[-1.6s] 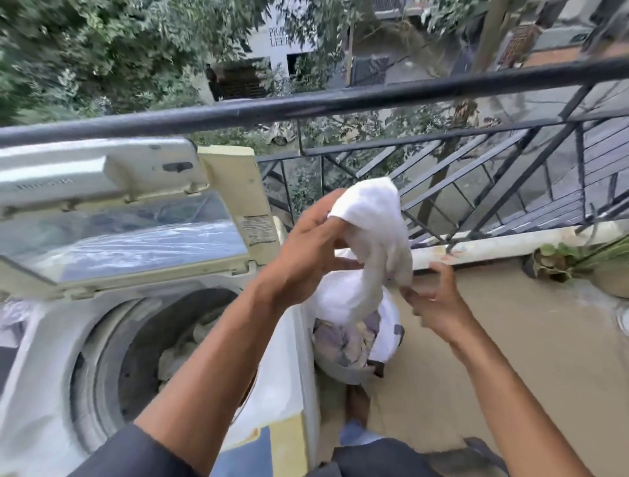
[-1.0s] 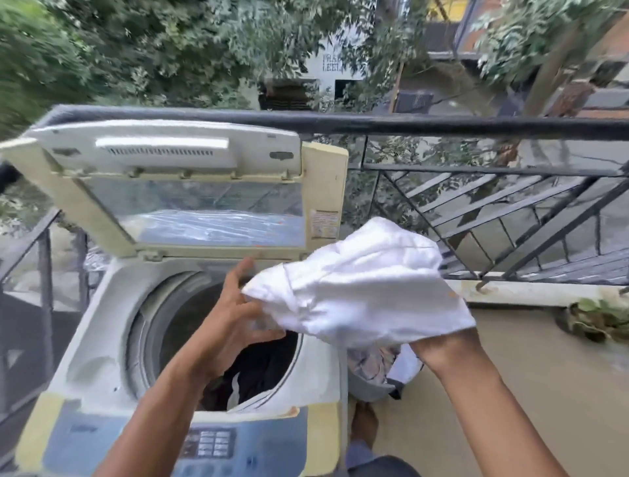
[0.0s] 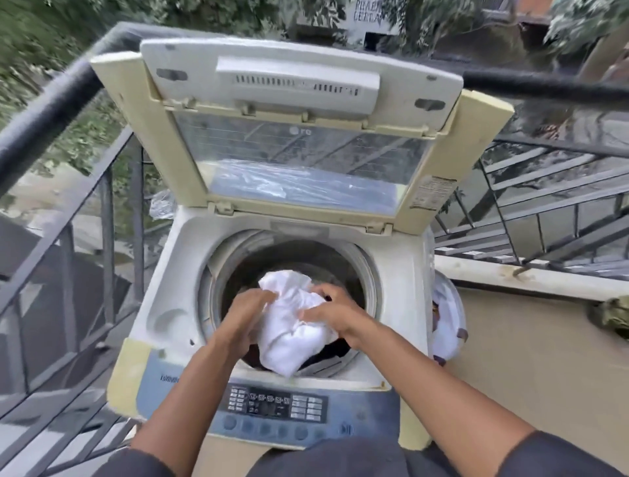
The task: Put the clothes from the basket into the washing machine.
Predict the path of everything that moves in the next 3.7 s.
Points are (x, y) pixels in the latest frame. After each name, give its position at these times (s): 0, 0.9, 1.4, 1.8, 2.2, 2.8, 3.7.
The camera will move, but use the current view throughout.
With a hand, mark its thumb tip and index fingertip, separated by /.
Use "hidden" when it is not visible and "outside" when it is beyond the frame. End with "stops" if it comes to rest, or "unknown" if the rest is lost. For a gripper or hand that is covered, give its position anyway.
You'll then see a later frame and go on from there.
white garment: (290, 323) (331, 302) stops
orange and purple patterned sheet: (397, 329) (397, 329) (397, 329) (397, 329) (391, 321) (427, 304) (526, 268)
left hand: (280, 298)/(283, 300) (341, 273)/(347, 267) (486, 274)/(492, 272) (439, 311)/(443, 316) (423, 320)/(425, 319) (457, 305)/(463, 301) (575, 221)/(598, 233)
right hand: (296, 315)/(305, 293) (411, 283)/(409, 276) (506, 311)/(498, 301) (447, 322)/(445, 322) (426, 313)/(433, 304) (456, 318)/(456, 308) (614, 269)/outside

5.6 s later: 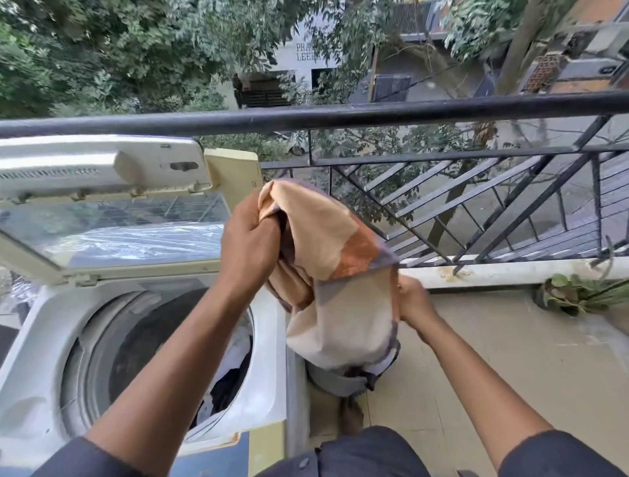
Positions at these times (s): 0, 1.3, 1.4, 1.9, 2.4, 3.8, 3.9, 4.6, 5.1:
orange and purple patterned sheet: (334, 275) (319, 276) (329, 283) (343, 297) (309, 238) (324, 258) (319, 247) (343, 255) (345, 272)
left hand: (272, 217)/(294, 199) (289, 218)/(294, 186) (300, 225)/(295, 195) (332, 256)/(333, 211) (290, 172)/(286, 158) (282, 221)/(302, 204) (284, 196)/(299, 177) (279, 200)/(281, 185) (338, 237)/(319, 233)
right hand: (386, 282)/(379, 288) (383, 292)/(376, 303) (385, 262)/(386, 280) (362, 240)/(353, 205) (378, 337)/(379, 306) (380, 313)/(386, 254) (364, 336)/(383, 283) (429, 232)/(411, 215) (370, 205)/(364, 175)

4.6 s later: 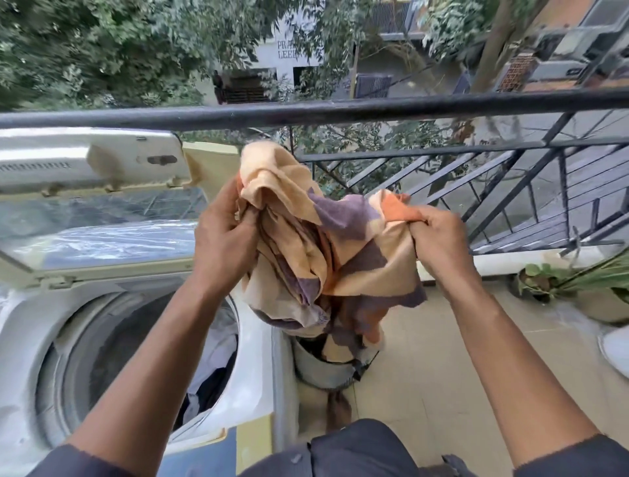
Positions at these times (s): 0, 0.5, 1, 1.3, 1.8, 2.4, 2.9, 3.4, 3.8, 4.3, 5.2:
orange and purple patterned sheet: (324, 246) (327, 261) (309, 209) (309, 240) (340, 252) (329, 247) (331, 261) (322, 224) (357, 259) (339, 273) (335, 246)
left hand: (260, 193)/(261, 178) (320, 228)/(302, 226) (293, 172)/(266, 169) (286, 200)/(256, 230) (270, 182)/(250, 203) (326, 185)/(286, 176) (305, 208)/(286, 189) (301, 168)/(270, 136) (306, 230)/(286, 204) (338, 246)/(328, 229) (307, 208)/(285, 184)
right hand: (408, 223)/(391, 207) (349, 196)/(344, 167) (340, 319)/(350, 306) (401, 278)/(399, 281) (400, 191)/(415, 202) (358, 137)/(366, 173) (359, 254)/(371, 213) (363, 312)/(368, 307) (439, 215)/(441, 227) (345, 234)/(312, 226) (425, 271)/(416, 268)

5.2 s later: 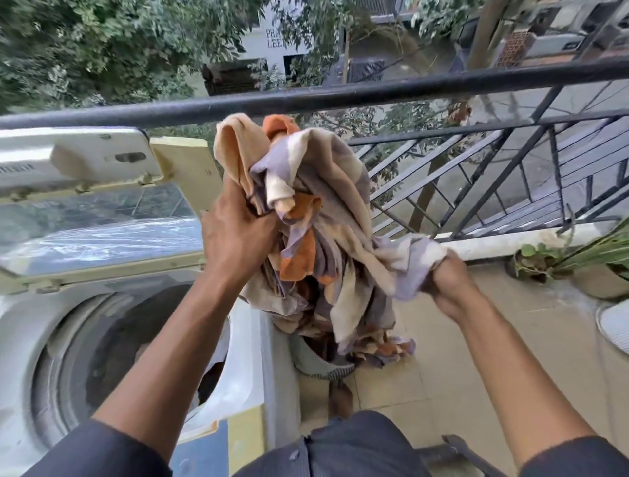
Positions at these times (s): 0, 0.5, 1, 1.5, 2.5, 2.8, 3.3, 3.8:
orange and purple patterned sheet: (314, 236) (325, 239) (314, 226) (304, 200) (326, 225) (318, 212) (316, 211) (361, 198)
left hand: (281, 199)/(258, 176) (338, 237)/(308, 187) (287, 200)/(265, 192) (278, 173)/(248, 156) (302, 205)/(277, 211) (285, 189)/(264, 173) (277, 189)/(255, 176) (292, 217)/(286, 206)
right hand: (409, 256)/(400, 254) (333, 172)/(313, 155) (365, 279)/(374, 239) (373, 288)/(374, 291) (341, 174)/(310, 180) (366, 291)/(387, 259) (406, 273)/(397, 269) (418, 194)/(407, 205)

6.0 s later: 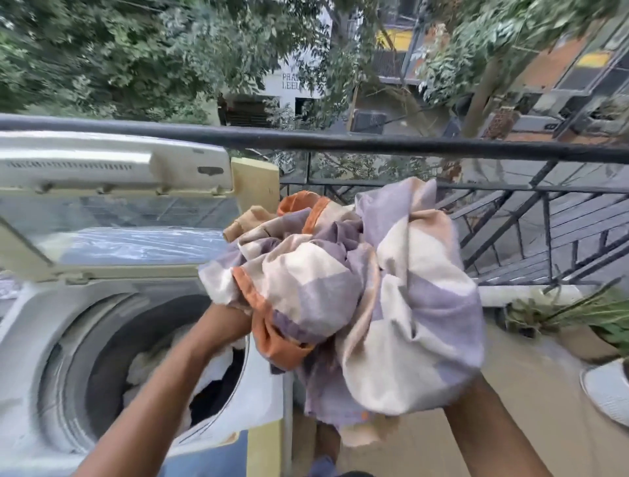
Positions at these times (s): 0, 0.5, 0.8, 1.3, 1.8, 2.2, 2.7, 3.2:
orange and purple patterned sheet: hidden hidden hidden (137, 373) (169, 366) stops

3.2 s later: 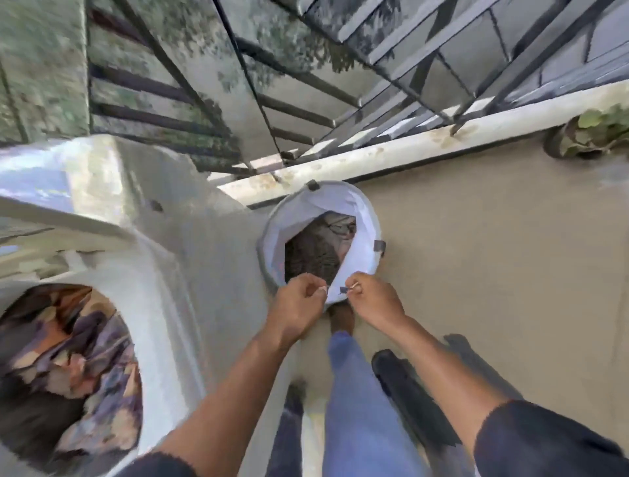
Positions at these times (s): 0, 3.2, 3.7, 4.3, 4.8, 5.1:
dark olive garment: (311, 256) outside (69, 396) (69, 396) (69, 396) hidden

